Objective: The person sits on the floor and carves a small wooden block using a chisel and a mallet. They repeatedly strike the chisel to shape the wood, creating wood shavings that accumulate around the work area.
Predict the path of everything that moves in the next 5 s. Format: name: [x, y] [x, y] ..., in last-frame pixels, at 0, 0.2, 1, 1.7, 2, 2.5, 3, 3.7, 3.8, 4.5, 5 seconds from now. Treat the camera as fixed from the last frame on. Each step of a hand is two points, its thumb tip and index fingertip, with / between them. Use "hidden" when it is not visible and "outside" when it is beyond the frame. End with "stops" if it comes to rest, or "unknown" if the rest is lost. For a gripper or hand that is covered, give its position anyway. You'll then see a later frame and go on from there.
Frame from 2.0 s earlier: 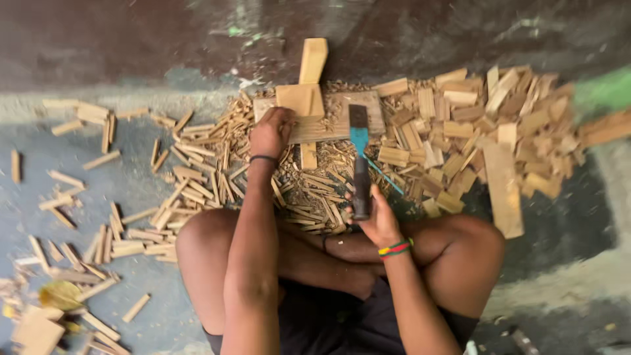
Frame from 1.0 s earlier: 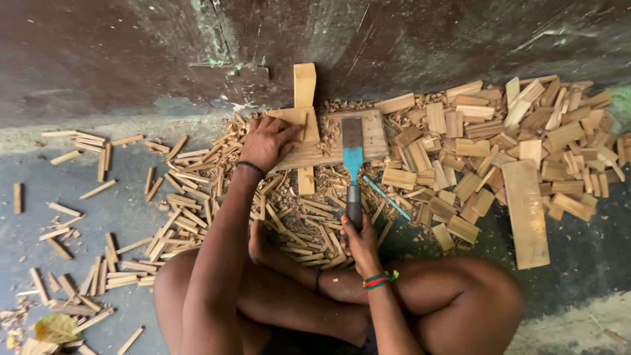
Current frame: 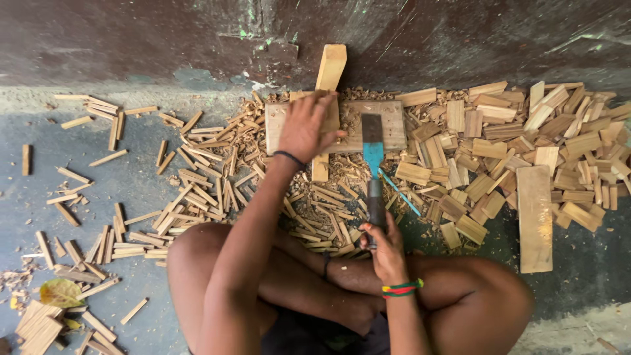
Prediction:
chisel with blue blade and dark handle: [375, 177] [376, 180] [354, 191] [347, 189] [344, 188] [341, 153] [376, 183] [352, 189] [353, 187] [353, 189] [348, 181]
left hand: [347, 136]/[338, 94] [378, 149]/[370, 115] [391, 181]/[372, 182] [381, 176]/[375, 174] [378, 177]/[376, 175] [369, 150]/[356, 150] [405, 177]/[393, 172] [391, 179]/[378, 177] [390, 178]/[378, 177] [389, 175]/[380, 175] [384, 168]/[369, 172]
right hand: [366, 224]/[372, 209] [368, 228]/[370, 214] [371, 233]/[356, 237] [363, 230]/[349, 238] [356, 229]/[343, 239] [346, 194]/[335, 207] [390, 225]/[374, 233] [372, 229]/[360, 240] [372, 228]/[360, 239] [372, 231]/[358, 240] [361, 223]/[347, 230]

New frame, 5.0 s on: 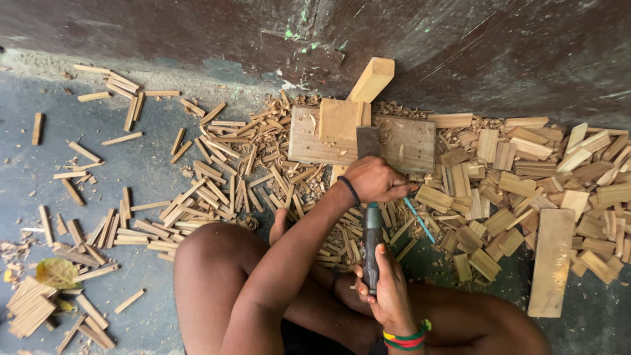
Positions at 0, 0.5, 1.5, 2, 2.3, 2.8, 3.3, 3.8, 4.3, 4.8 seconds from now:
chisel with blue blade and dark handle: [372, 199] [368, 197] [416, 183] [410, 219] [408, 219] [390, 213] [371, 202] [362, 196] [369, 175] [391, 203]
left hand: [411, 191]/[393, 192] [409, 183]/[399, 179] [372, 156]/[368, 151] [357, 146]/[358, 120] [357, 143]/[357, 118] [395, 168]/[391, 130] [409, 202]/[385, 194] [403, 190]/[382, 189] [409, 164]/[386, 158] [403, 203]/[404, 195]
right hand: [382, 245]/[365, 249] [376, 235]/[362, 242] [416, 222]/[392, 222] [410, 257]/[394, 256] [408, 256]/[394, 258] [395, 252]/[383, 257] [386, 247]/[369, 249] [369, 237]/[356, 246] [363, 201]/[352, 214] [399, 244]/[378, 245]

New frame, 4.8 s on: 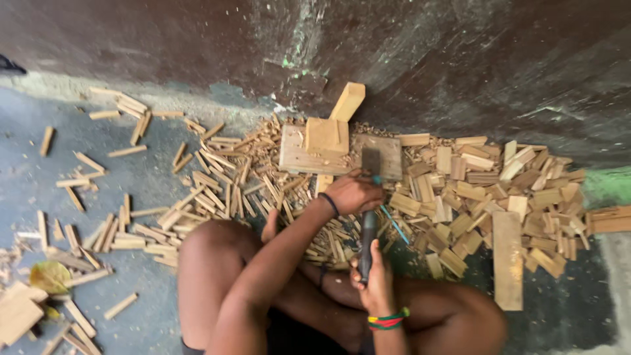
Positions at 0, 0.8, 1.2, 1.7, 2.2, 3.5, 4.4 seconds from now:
small carved wooden stick: [339, 132] [336, 136] [342, 135] [325, 131] [323, 133] [338, 136] [333, 135]
left hand: [380, 205]/[381, 198] [342, 156]/[341, 143] [341, 154]/[342, 147] [342, 155]/[342, 130] [335, 149]/[340, 132] [340, 162]/[345, 135] [342, 157]/[340, 138]

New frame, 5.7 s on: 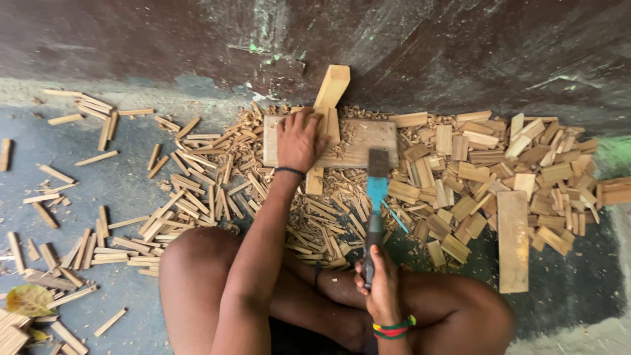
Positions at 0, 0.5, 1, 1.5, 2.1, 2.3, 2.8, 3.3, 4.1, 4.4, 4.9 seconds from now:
chisel with blue blade and dark handle: [376, 211] [353, 208] [341, 204] [343, 203] [351, 206] [372, 208] [373, 209] [375, 210] [359, 208] [354, 206] [350, 204]
left hand: [328, 135]/[320, 114] [391, 203]/[374, 197] [376, 193]/[368, 188] [379, 190]/[372, 188] [376, 183]/[367, 180] [350, 158]/[339, 137] [327, 152]/[328, 122] [329, 148]/[327, 130] [396, 211]/[388, 187] [388, 198]/[370, 195] [382, 192]/[370, 192]
right hand: [376, 248]/[368, 252] [363, 251]/[351, 255] [356, 245]/[339, 248] [352, 245]/[337, 252] [361, 249]/[352, 255] [375, 245]/[366, 251] [376, 246]/[367, 248] [378, 246]/[369, 249] [374, 247]/[361, 249] [371, 247]/[356, 247] [366, 245]/[351, 251]

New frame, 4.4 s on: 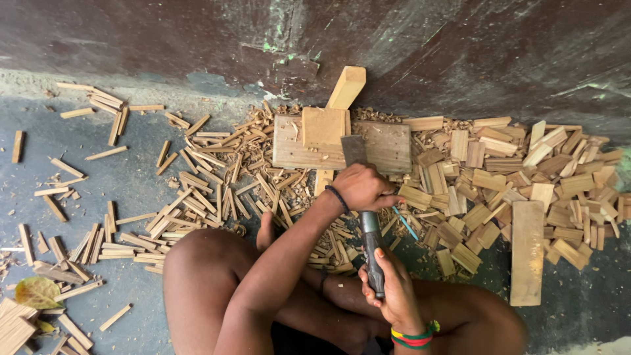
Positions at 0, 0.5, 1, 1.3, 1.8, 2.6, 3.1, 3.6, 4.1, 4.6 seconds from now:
chisel with blue blade and dark handle: [365, 207] [360, 205] [360, 198] [356, 190] [350, 178] [390, 203] [383, 204] [359, 203] [344, 198] [341, 169]
left hand: [400, 201]/[381, 197] [394, 195]/[381, 194] [392, 187]/[375, 187] [388, 180]/[375, 181] [379, 169]/[367, 165] [339, 148]/[338, 128] [354, 143]/[341, 120] [397, 201]/[386, 192] [377, 184]/[366, 183] [374, 158]/[361, 156]
right hand: [381, 250]/[364, 250] [375, 248]/[359, 253] [369, 240]/[358, 249] [361, 226]/[353, 236] [360, 214]/[351, 225] [391, 239]/[378, 243] [388, 241]/[377, 248] [375, 245]/[359, 250] [352, 233]/[345, 244] [351, 208]/[341, 218]

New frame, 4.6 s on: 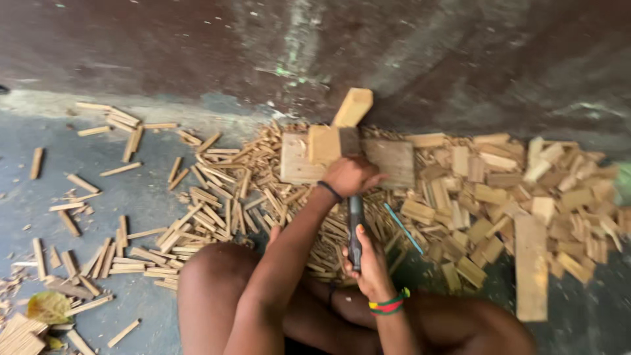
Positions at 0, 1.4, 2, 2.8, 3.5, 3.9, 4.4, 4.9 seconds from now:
chisel with blue blade and dark handle: [353, 192] [408, 208] [404, 197] [405, 205] [404, 200] [405, 199] [405, 203] [406, 230]
small thin wooden stick: hidden hidden hidden hidden [147, 236] [143, 264] [166, 237] [168, 233]
left hand: [384, 182]/[372, 180] outside outside [116, 209]/[87, 201] [178, 249]/[165, 241] [151, 263]/[140, 258] [163, 243]/[167, 234] [172, 236]/[171, 230]
right hand: [362, 231]/[352, 240] [414, 233]/[402, 239] [389, 200]/[377, 211] [396, 218]/[392, 224] [396, 221]/[395, 226] [396, 218]/[393, 223] [395, 219]/[390, 226] [393, 253]/[390, 253]

